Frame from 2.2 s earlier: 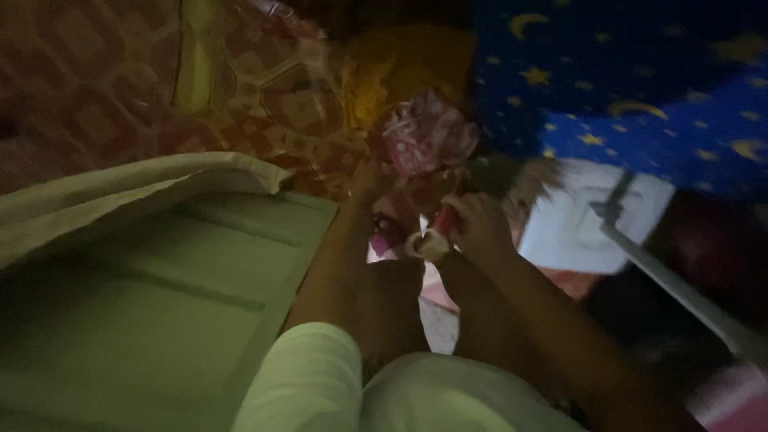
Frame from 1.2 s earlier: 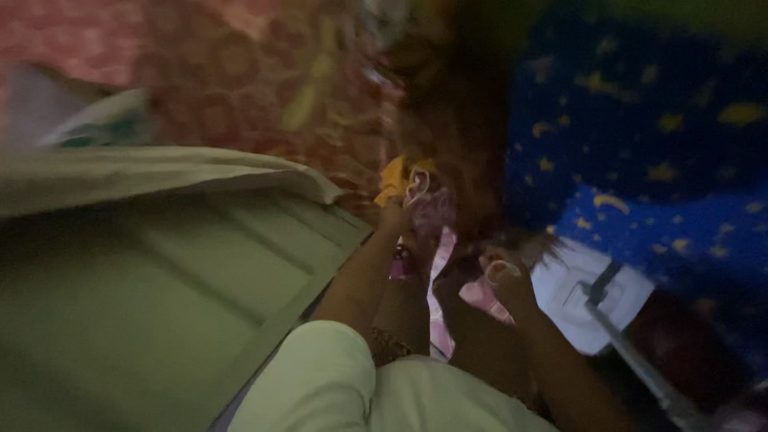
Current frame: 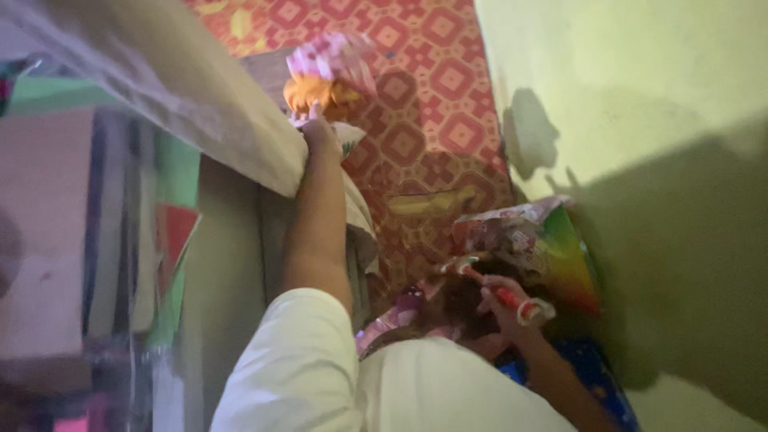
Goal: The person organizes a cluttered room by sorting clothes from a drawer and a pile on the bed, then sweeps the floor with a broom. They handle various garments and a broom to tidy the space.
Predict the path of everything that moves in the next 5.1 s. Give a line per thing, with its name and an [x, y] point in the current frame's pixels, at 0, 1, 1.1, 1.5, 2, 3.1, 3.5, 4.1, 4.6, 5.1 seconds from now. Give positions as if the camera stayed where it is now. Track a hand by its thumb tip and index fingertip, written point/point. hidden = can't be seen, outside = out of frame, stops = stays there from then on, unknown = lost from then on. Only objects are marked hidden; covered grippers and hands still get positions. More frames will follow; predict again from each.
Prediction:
red-handled grass broom: [480, 278] [417, 378] [401, 391] outside outside outside outside outside outside outside
left hand: [358, 135]/[351, 137] outside outside outside outside outside outside outside outside outside
right hand: [484, 293]/[487, 282] [426, 378]/[423, 373] [406, 393]/[404, 389] outside outside outside outside outside outside outside

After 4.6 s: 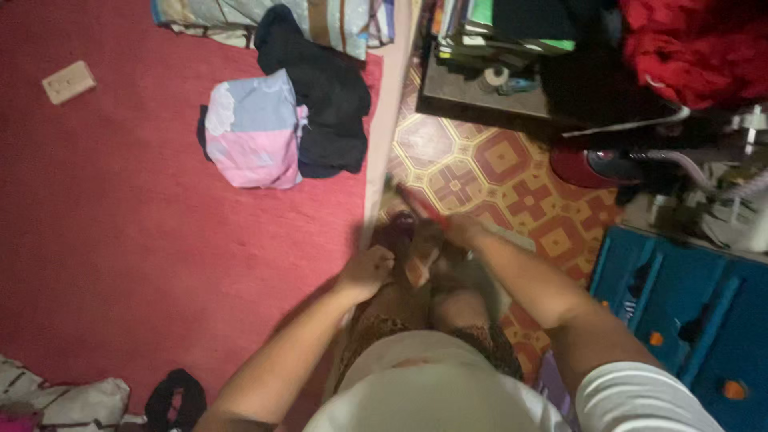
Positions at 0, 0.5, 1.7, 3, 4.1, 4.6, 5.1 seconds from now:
red-handled grass broom: [418, 204] [406, 140] [403, 132] [402, 252] [454, 253] [518, 421] [493, 420]
left hand: [388, 264]/[387, 260] [378, 246]/[378, 244] [371, 226]/[372, 229] [434, 248]/[435, 251] [470, 323]/[463, 324] [481, 360]/[467, 351] [497, 411]/[486, 401]
right hand: [448, 235]/[452, 230] [419, 175]/[418, 175] [414, 186]/[413, 189] [401, 273]/[402, 267] [445, 308]/[442, 301] outside [425, 422]/[431, 419]

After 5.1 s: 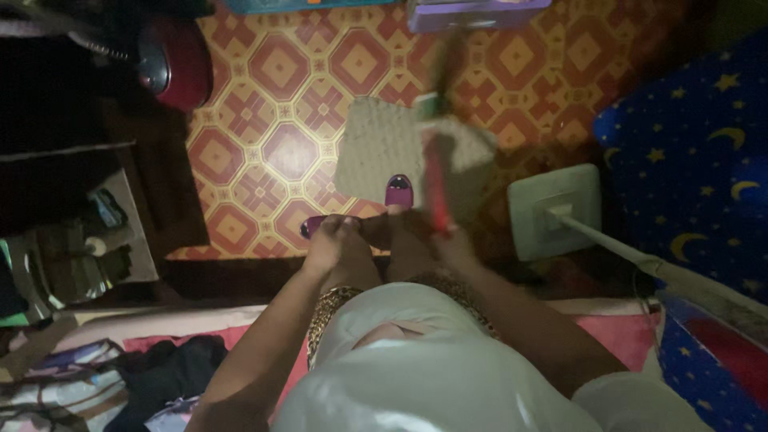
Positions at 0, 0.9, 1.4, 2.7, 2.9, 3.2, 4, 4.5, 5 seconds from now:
red-handled grass broom: [432, 150] [509, 156] [363, 164] [483, 214] [449, 273] [478, 209] [473, 211] [587, 161] [595, 123]
left hand: [348, 218]/[352, 220] [345, 220]/[344, 225] [263, 257]/[271, 253] [361, 224]/[367, 227] [387, 228]/[391, 231] [360, 228]/[363, 232] [382, 197]/[391, 199] [463, 201]/[464, 204] [450, 207]/[453, 207]
right hand: [436, 236]/[437, 226] [471, 233]/[484, 222] [390, 232]/[391, 218] [439, 277]/[441, 270] [422, 268]/[420, 263] [482, 240]/[478, 238] [519, 237]/[517, 235] [533, 233]/[527, 231] [576, 190]/[572, 187]

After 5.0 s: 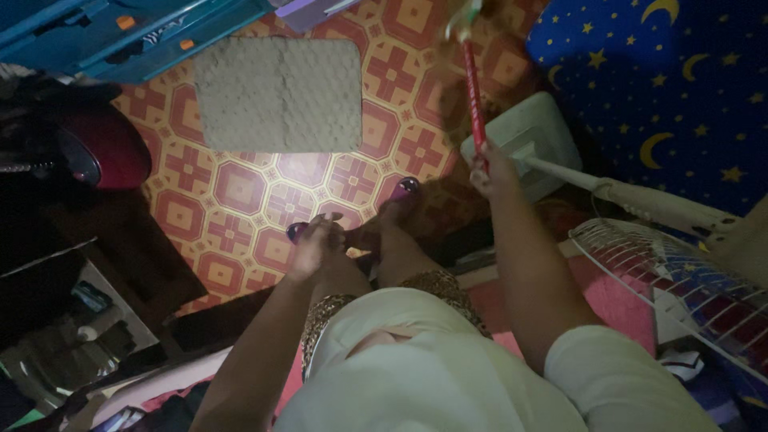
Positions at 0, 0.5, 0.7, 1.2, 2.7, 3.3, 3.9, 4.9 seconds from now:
red-handled grass broom: [470, 72] [424, 162] [426, 108] [333, 170] [55, 193] [58, 142] outside outside
red garment steamer with white hanger and hose: [96, 150] [96, 150] [96, 150] [96, 150] [49, 152] [62, 163] [156, 216] [194, 247]
left hand: [328, 219]/[340, 215] [330, 221]/[343, 223] [318, 225]/[325, 221] [271, 216]/[283, 213] outside outside [63, 264]/[75, 264] outside
right hand: [481, 148]/[476, 145] [467, 180]/[470, 184] [457, 191]/[460, 185] [393, 199]/[390, 181] [61, 192]/[94, 196] [65, 114]/[83, 129] outside/[5, 98] outside

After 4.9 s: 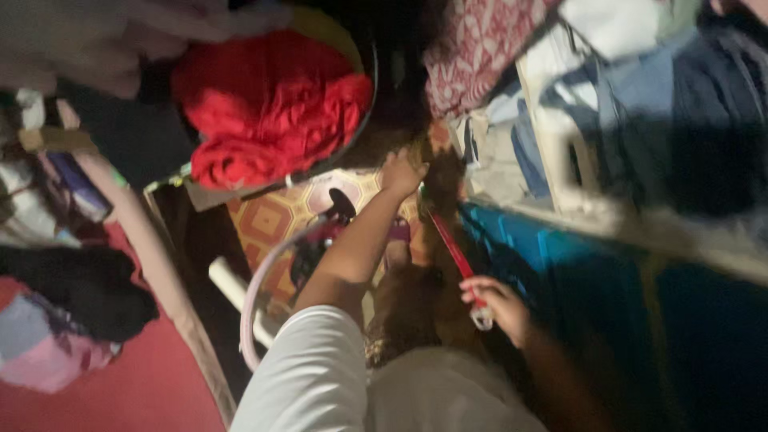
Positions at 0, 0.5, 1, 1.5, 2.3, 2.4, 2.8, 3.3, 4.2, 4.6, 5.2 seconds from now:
red-handled grass broom: [442, 234] [445, 216] [451, 222] [474, 270] [441, 316] [429, 323] [386, 351] [381, 369] [351, 242] [361, 225] [346, 208]
small purple fan with blue blades: hidden hidden [410, 89] [413, 168] [378, 318] [365, 332] [325, 371] [304, 372] [317, 352] stops
red and white patterned towel: [482, 50] [482, 50] [482, 50] [482, 50] [482, 50] [482, 50] [482, 50] [482, 50] [482, 50] outside outside
left hand: [426, 168]/[405, 148] [426, 38]/[421, 37] [419, 92]/[421, 103] [419, 188]/[416, 191] [383, 333]/[383, 333] [373, 348]/[373, 347] [340, 376]/[343, 372] [318, 384]/[307, 380] [370, 253]/[365, 246] [378, 214]/[364, 199] [382, 178]/[381, 170]
right hand: [480, 288]/[467, 287] [464, 272]/[454, 274] [481, 278]/[469, 284] [511, 311]/[495, 312] [483, 346]/[472, 344] [475, 356]/[463, 352] [433, 383]/[426, 378] [413, 389]/[407, 385] [393, 211]/[385, 217] outside outside

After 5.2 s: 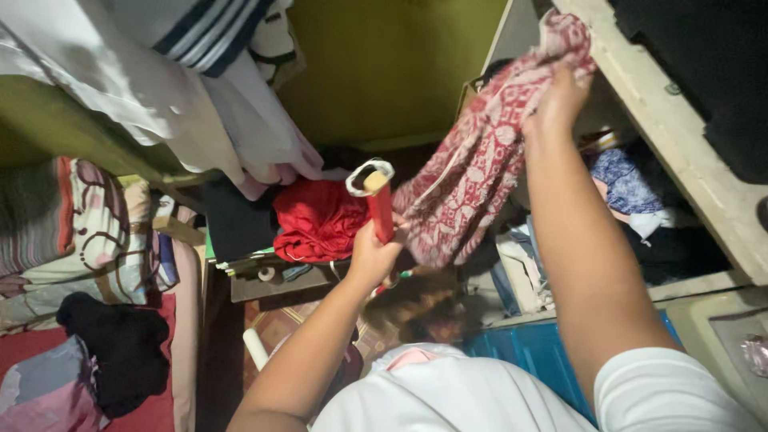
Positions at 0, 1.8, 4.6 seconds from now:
red-handled grass broom: [384, 246] [334, 271] [349, 266]
red and white patterned towel: [486, 156] [434, 200] hidden
left hand: [406, 231]/[405, 228] [357, 171]/[345, 174] [362, 240]/[361, 237]
right hand: [546, 59]/[552, 50] [524, 156]/[525, 146] unknown

